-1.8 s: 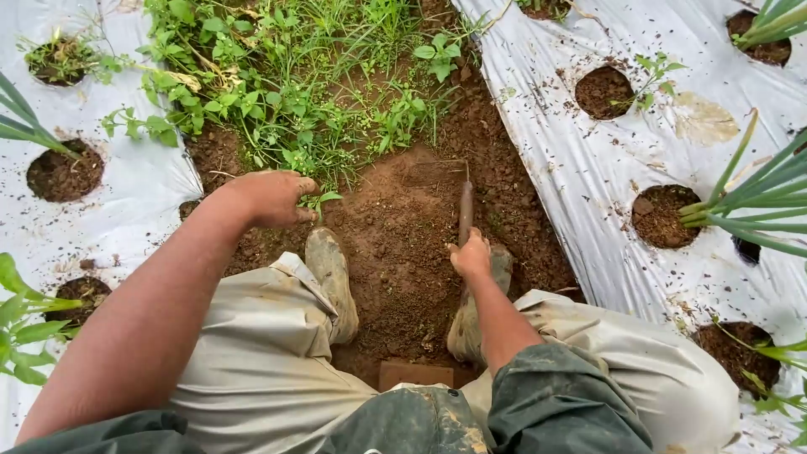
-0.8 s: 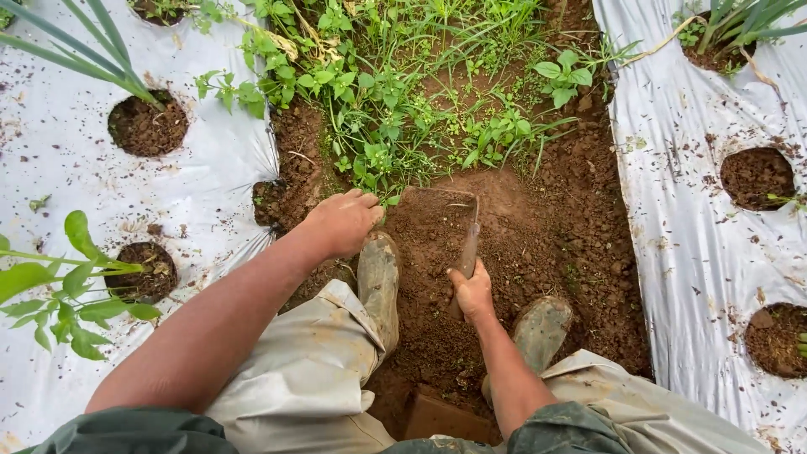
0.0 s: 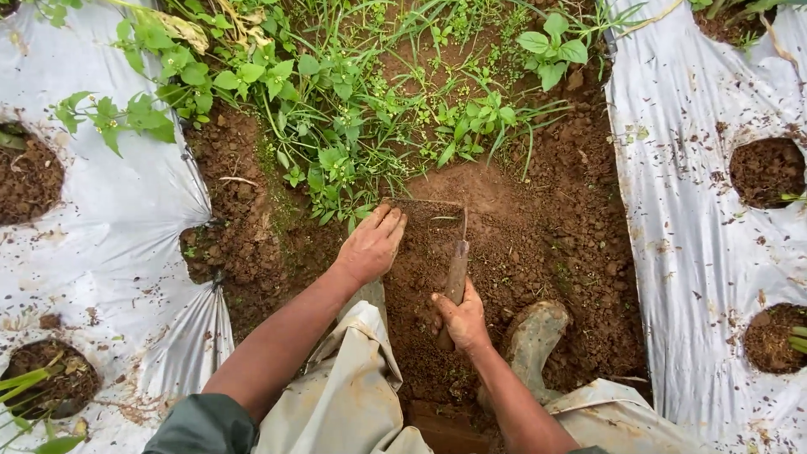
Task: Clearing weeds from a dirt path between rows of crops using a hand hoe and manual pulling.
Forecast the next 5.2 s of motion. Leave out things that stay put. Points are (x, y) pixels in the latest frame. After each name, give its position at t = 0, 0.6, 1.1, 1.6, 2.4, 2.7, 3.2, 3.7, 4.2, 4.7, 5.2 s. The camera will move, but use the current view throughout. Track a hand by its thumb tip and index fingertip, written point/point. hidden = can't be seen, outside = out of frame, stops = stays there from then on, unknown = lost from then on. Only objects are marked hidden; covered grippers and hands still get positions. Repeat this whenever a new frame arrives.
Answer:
hand hoe with wooden handle: (462, 248) (459, 255) (489, 230) (486, 207) (464, 213) (465, 210) (445, 202) (433, 210) (420, 209) (399, 206) (446, 209)
left hand: (398, 239)/(405, 218) (414, 250)/(429, 221) (385, 270)/(379, 263) (380, 265)/(376, 268) (373, 264)/(373, 269) (375, 264)/(375, 270) (378, 266)/(379, 265) (379, 263)/(379, 264) (379, 261)/(379, 265) (379, 261)/(377, 264) (372, 264)/(371, 268)
right hand: (436, 296)/(444, 285) (430, 299)/(441, 291) (448, 253)/(456, 251) (448, 234)/(457, 236) (425, 246)/(433, 245) (431, 241)/(438, 240) (419, 240)/(429, 236) (408, 252)/(415, 250) (398, 250)/(404, 249) (393, 253)/(398, 250) (423, 253)/(431, 251)

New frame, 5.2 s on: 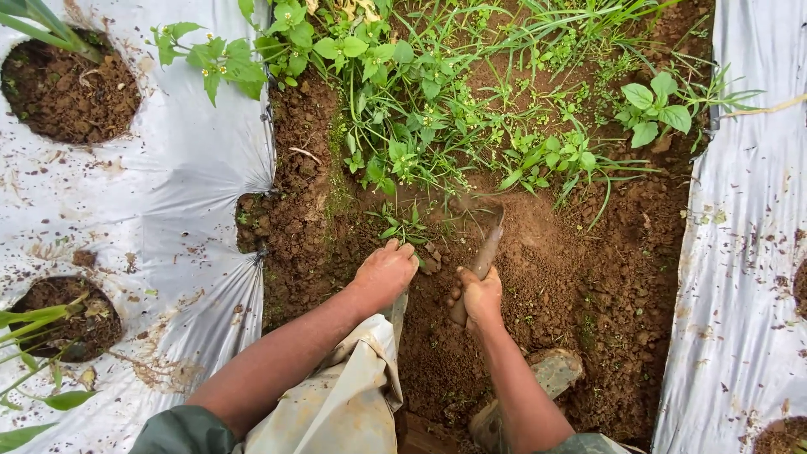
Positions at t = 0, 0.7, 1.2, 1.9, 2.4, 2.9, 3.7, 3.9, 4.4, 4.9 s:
hand hoe with wooden handle: (496, 233) (480, 205) (481, 207) (454, 200) (458, 194) (444, 204) (527, 232) stops
bunch of green weeds: (401, 226) (401, 226) (401, 226) (401, 226) (401, 226) (401, 226) (401, 226) (401, 226) (401, 226) (429, 235)
left hand: (407, 269)/(405, 272) (406, 270)/(404, 271) (406, 269)/(404, 270) (402, 269)/(398, 271) (405, 263)/(400, 269) (394, 266)/(388, 263) (381, 161)/(376, 163) (367, 179)/(369, 184) (391, 198)/(390, 198) (414, 259)/(439, 216)
right hand: (461, 271)/(468, 270) (444, 227)/(451, 228) (449, 240)/(455, 239) (434, 246)/(441, 244) (426, 232)/(433, 233) (422, 246)/(430, 245) (493, 267)/(501, 268) stops

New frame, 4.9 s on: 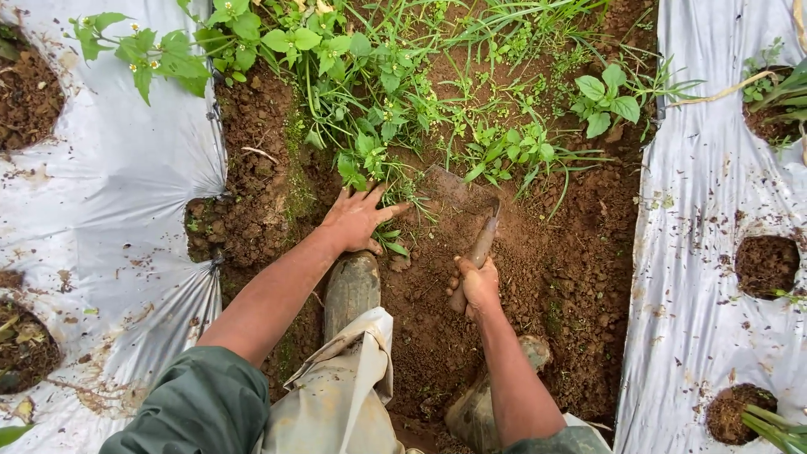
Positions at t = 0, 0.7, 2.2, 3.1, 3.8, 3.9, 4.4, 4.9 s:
hand hoe with wooden handle: (490, 224) (490, 226) (492, 224) (491, 226) (459, 218) (437, 215) (486, 230) (485, 230)
bunch of green weeds: (385, 227) (385, 186) (373, 170) (360, 178) (352, 182) (354, 183) (344, 215) (355, 220)
left hand: (379, 253)/(403, 208) (385, 198)/(389, 199) (415, 241)/(444, 220) (370, 230)/(368, 209) (346, 212)/(351, 198) (341, 206)/(347, 197) (329, 236)/(326, 214) (353, 200)/(348, 202)
right hand: (458, 260)/(467, 260) (458, 260)/(467, 259) (458, 258)/(465, 259) (458, 259)/(467, 259) (432, 260)/(441, 258) (408, 254)/(417, 253) (453, 265)/(461, 264) (451, 266)/(459, 265)

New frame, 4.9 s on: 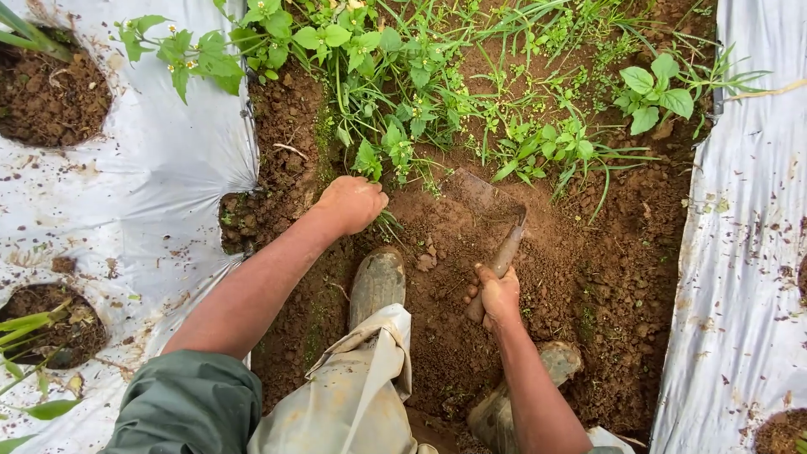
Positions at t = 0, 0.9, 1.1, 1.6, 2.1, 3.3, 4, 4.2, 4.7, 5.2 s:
hand hoe with wooden handle: (517, 232) (544, 274) (563, 277) (572, 246) (571, 258) (561, 227) (569, 239) (563, 222) (576, 228) (532, 215)
bunch of green weeds: (383, 218) (432, 241) (439, 221) (481, 220) (468, 208) (462, 212) (465, 201) stops
left hand: (382, 198)/(377, 200) (425, 230)/(421, 229) (431, 209)/(422, 208) (469, 206)/(474, 210) (452, 198)/(453, 198) (439, 202)/(440, 201) (428, 200)/(432, 199) stops
right hand: (479, 267)/(488, 266) (497, 286)/(502, 287) (514, 268)/(521, 273) (525, 256)/(528, 258) (522, 253)/(526, 254) (514, 237)/(522, 242) (520, 244)/(530, 246) (515, 242)/(527, 242) (521, 244)/(536, 242) (494, 251)/(502, 249)

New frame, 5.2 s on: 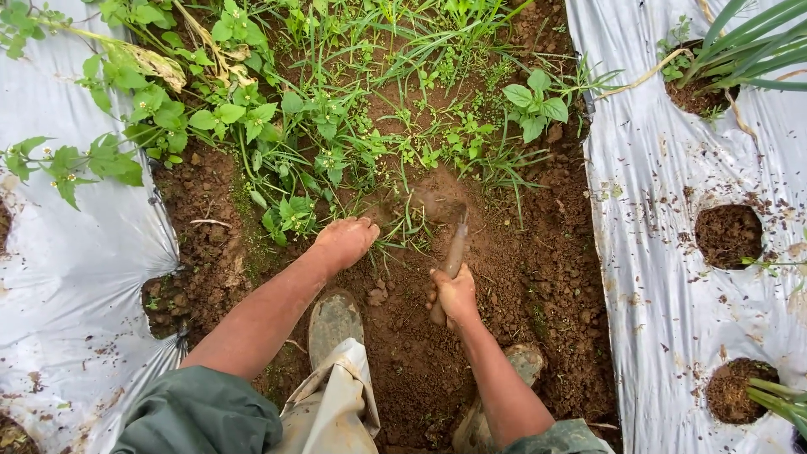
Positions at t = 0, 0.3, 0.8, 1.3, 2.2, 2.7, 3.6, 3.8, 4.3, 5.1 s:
hand hoe with wooden handle: (460, 232) (476, 232) (484, 222) (447, 233) (476, 262) (478, 260) (447, 216) (420, 204) (422, 183) (401, 187)
bunch of green weeds: (398, 232) (399, 233) (394, 229) (394, 230) (407, 244) (326, 216) (316, 231) (317, 228) stops
left hand: (362, 237)/(369, 233) (358, 238)/(368, 233) (355, 238)/(364, 234) (358, 232)/(365, 229) (398, 259)/(416, 241) (346, 217)/(362, 212) (318, 261)/(338, 245) (323, 258)/(343, 243) (328, 246)/(351, 231) (333, 263)/(341, 231)
right hand: (433, 272)/(441, 269) (434, 257)/(445, 255) (440, 248)/(460, 248) (427, 277)/(437, 267) (439, 291)/(447, 290) (441, 289)/(450, 288) (407, 245)/(425, 244) (392, 247)/(409, 240) (396, 225)/(405, 221) (379, 231)/(387, 225)

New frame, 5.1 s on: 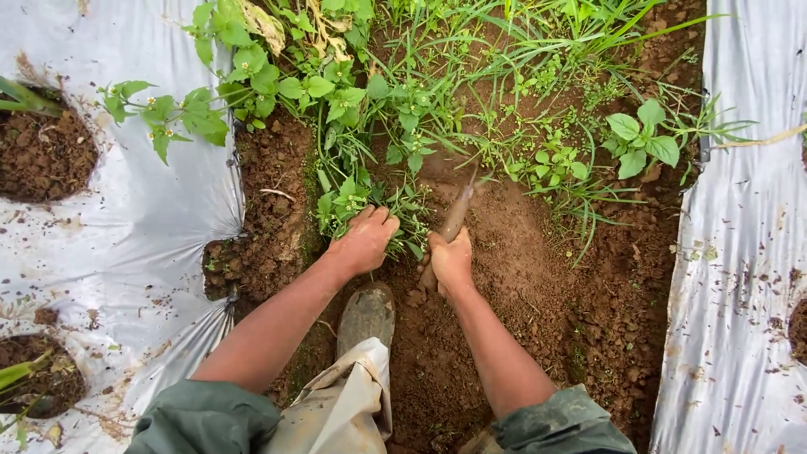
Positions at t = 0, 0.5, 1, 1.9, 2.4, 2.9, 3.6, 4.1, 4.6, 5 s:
hand hoe with wooden handle: (465, 194) (440, 223) (528, 252) (497, 208) (511, 187) (506, 171) (476, 142) (465, 153) (457, 150) (450, 160)
bunch of green weeds: (375, 214) (378, 222) (369, 219) (387, 221) (359, 217) (348, 209) stops
left hand: (379, 256)/(392, 225) (370, 268)/(396, 247) (376, 244)/(386, 239) (389, 242)/(430, 216) (362, 242)/(393, 209) (350, 238)/(377, 206) (354, 240)/(379, 213) (355, 241)/(376, 215) (357, 242)/(375, 218) (358, 245)/(375, 224)
right hand: (433, 235)/(442, 230) (429, 274)/(436, 266) (481, 277)/(491, 276) (457, 244)/(466, 241) (462, 209)/(486, 213) (459, 196)/(473, 196) (448, 185)/(455, 183) (434, 192)/(447, 188) (421, 200)/(434, 197) (430, 220)/(439, 215)

